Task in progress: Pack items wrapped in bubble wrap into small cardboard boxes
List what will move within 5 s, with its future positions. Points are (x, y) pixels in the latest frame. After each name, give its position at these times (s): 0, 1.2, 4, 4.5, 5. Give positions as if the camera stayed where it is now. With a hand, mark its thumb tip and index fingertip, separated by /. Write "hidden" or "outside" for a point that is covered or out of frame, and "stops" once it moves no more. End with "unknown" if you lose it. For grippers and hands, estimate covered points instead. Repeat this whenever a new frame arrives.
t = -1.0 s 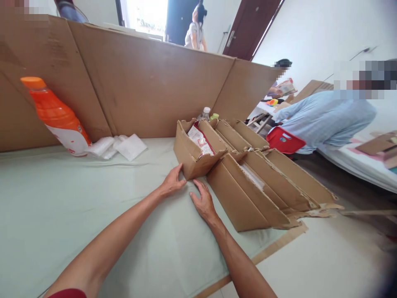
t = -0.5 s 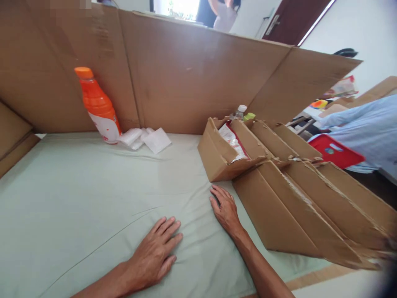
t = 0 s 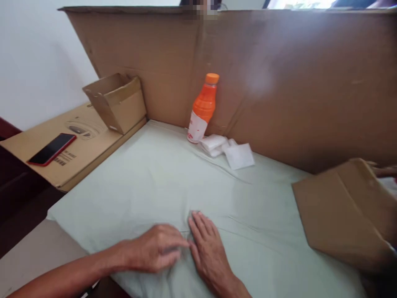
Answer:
small cardboard box with red snack packets: (117, 103) (163, 204) (248, 220) stops
clear bubble wrap sheet: hidden hidden (207, 246) (202, 247) (219, 245)
left hand: (178, 254)/(190, 250) (109, 225)/(91, 188) (192, 257)/(185, 220) unknown
right hand: (192, 238)/(186, 218) (211, 252)/(207, 237) (242, 212)/(239, 209) (246, 205)/(241, 200) outside/(220, 272)

